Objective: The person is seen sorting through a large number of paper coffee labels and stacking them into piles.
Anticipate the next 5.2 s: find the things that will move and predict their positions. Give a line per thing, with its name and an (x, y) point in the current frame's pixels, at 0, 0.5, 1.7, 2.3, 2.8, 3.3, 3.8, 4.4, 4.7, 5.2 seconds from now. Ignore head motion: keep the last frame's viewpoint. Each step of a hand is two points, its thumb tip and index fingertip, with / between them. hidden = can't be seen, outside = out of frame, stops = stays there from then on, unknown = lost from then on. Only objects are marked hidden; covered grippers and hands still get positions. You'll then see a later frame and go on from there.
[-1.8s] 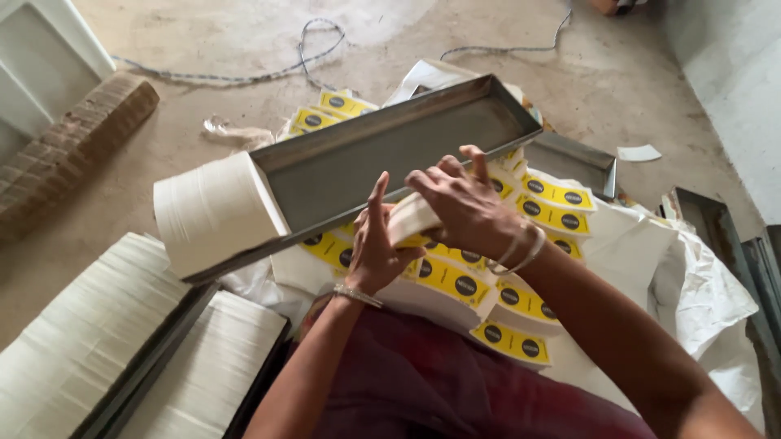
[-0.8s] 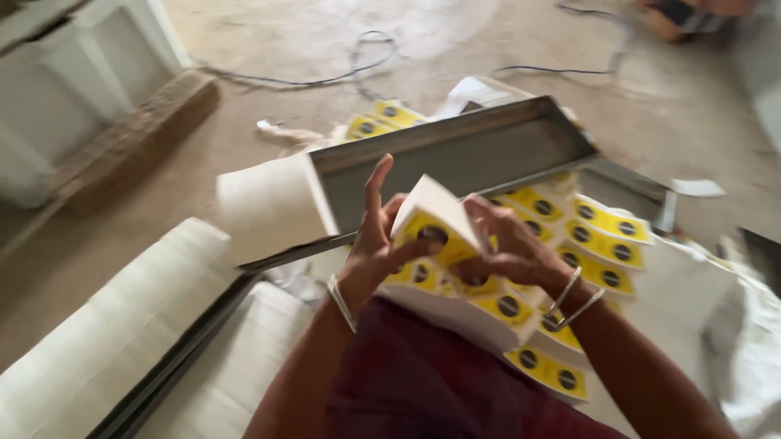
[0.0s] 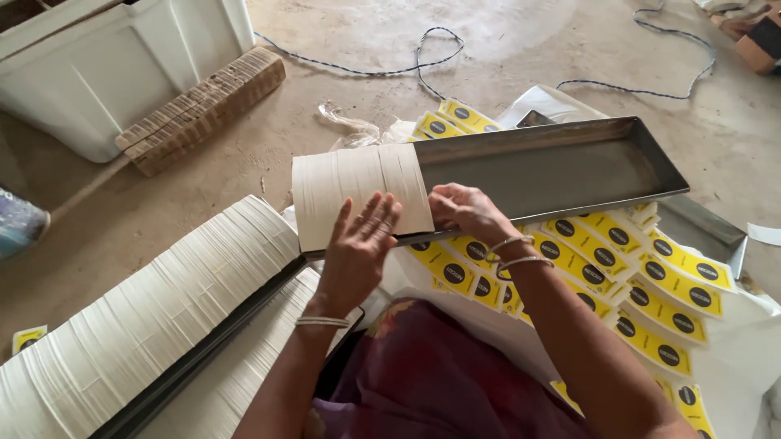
stack of yellow coffee labels: (692, 410) (692, 410) (664, 424) (649, 433) (692, 436) (644, 346) (525, 298) (523, 292) (519, 274) (566, 290)
left hand: (393, 237)/(397, 207) (411, 237)/(412, 207) (647, 424)/(688, 420) outside outside/(668, 412) (637, 373)/(654, 322) (516, 347)/(519, 255) (451, 274)/(458, 246) (453, 272)/(446, 241) (589, 323)/(567, 241)
right hand: (435, 200)/(430, 194) (424, 247)/(424, 217) (678, 431)/(692, 420) outside outside/(690, 438) (669, 388)/(754, 325) (541, 360)/(555, 277) (534, 333)/(547, 277) (564, 282)/(553, 250) (565, 339)/(570, 274)

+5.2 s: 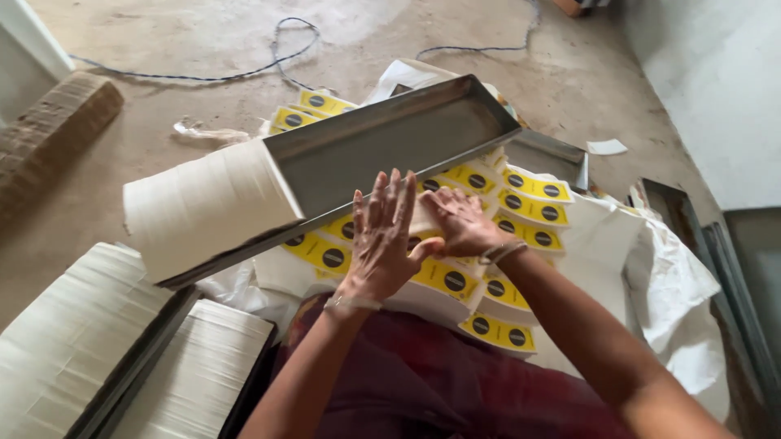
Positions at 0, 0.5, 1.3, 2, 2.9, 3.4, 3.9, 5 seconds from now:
stack of yellow coffee labels: (423, 219) (435, 233) (401, 213) (407, 219) (394, 231) (403, 227) (354, 187) (289, 173)
left hand: (434, 238)/(394, 175) (420, 259)/(414, 185) (409, 255)/(375, 168) (417, 247)/(374, 160) (401, 259)/(366, 184) (394, 260)/(374, 189) (326, 216)/(265, 147) (298, 217)/(294, 187)
right hand: (436, 261)/(427, 205) (492, 200)/(470, 191) (418, 237)/(396, 188) (412, 256)/(417, 205) (420, 247)/(407, 210) (428, 253)/(419, 215) (380, 215)/(380, 180) (322, 207)/(312, 191)

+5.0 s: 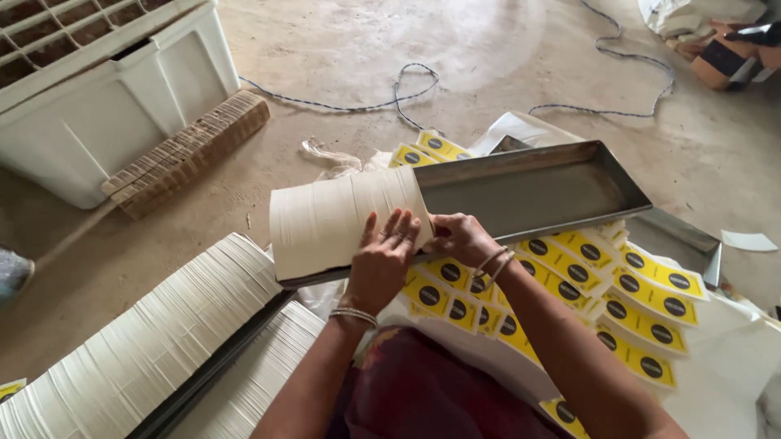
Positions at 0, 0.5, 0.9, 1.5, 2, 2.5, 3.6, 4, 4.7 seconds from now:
left hand: (411, 251)/(414, 223) (412, 249)/(421, 220) (502, 412)/(526, 390) (666, 348)/(675, 348) (655, 395)/(657, 390) (663, 398)/(656, 387) (664, 396)/(657, 385) (639, 412)/(673, 387) (629, 398)/(683, 411)
right hand: (430, 245)/(424, 227) (420, 241)/(416, 234) (566, 307)/(566, 290) (632, 414)/(631, 410) (620, 399)/(627, 414) (606, 394)/(620, 396) outside (607, 438)/outside (595, 430)/outside

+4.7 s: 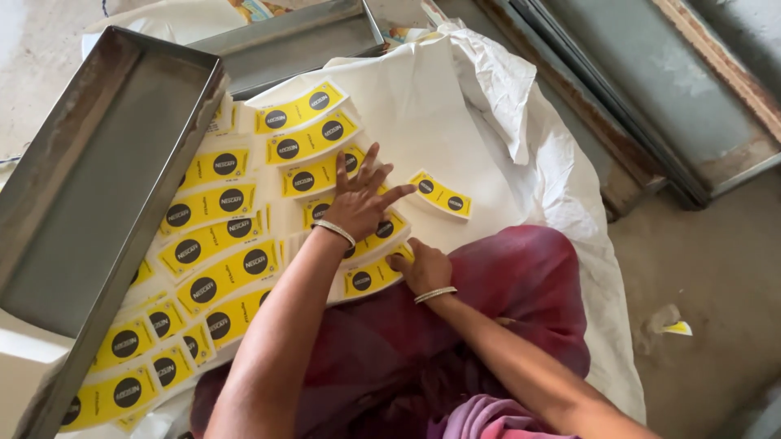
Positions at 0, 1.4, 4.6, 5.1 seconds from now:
stack of yellow coffee labels: (439, 198) (431, 184) (428, 200) (428, 200)
left hand: (387, 213)/(414, 188) (379, 184)/(395, 178) (409, 209)/(412, 214) (405, 207)/(408, 207)
right hand: (389, 259)/(406, 253) (448, 195)/(459, 199) unknown

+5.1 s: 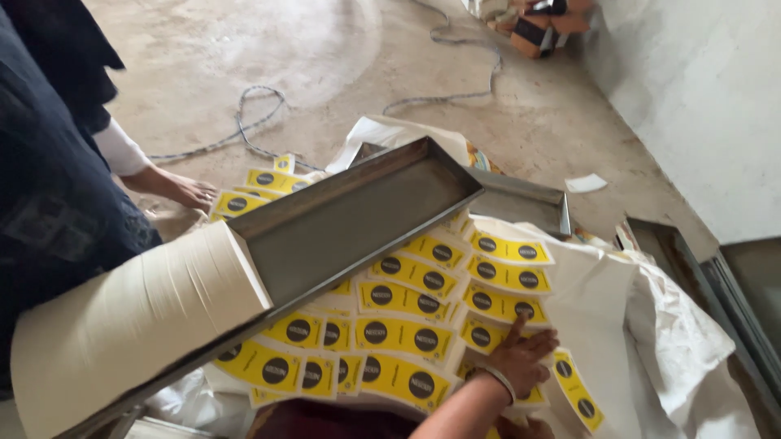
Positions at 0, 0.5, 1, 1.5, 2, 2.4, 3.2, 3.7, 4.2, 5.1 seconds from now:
stack of yellow coffee labels: hidden hidden hidden hidden hidden hidden (518, 259) (505, 266) (553, 341) (510, 260)
left hand: (542, 379)/(541, 380) (535, 382)/(533, 386) (536, 368)/(533, 372) (541, 367)/(538, 374) (522, 376)/(542, 380) (537, 330)/(570, 328) (515, 254)/(507, 243) (524, 270)/(498, 264) (513, 250)/(497, 254) (503, 245)/(470, 251)
right hand: (498, 424)/(505, 422) (494, 422)/(510, 427) (501, 413)/(515, 415) (502, 410)/(519, 414) (505, 414)/(522, 422) (543, 427)/(559, 426) (521, 278)/(532, 282) (492, 285)/(510, 283) (590, 360)/(587, 337) (517, 249)/(531, 246)

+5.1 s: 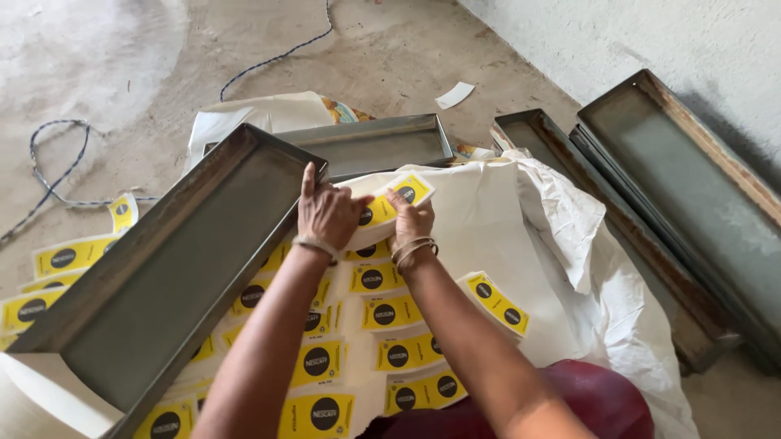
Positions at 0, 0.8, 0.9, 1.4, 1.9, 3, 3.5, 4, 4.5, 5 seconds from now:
stack of yellow coffee labels: (388, 204) (555, 152) (573, 238) (517, 343) (244, 412) (242, 402) outside (219, 409) outside (254, 405)
left hand: (373, 193)/(348, 208) (380, 201)/(364, 194) (445, 224)/(433, 198) (497, 339)/(487, 327) outside outside outside outside outside outside/(197, 408)
right hand: (391, 190)/(405, 182) (562, 136)/(552, 121) (577, 211)/(568, 200) (517, 365)/(506, 339) (287, 416)/(252, 376) (299, 369)/(271, 343) (217, 436)/(176, 418) (276, 420)/(236, 380) outside/(218, 373) (307, 365)/(302, 306)

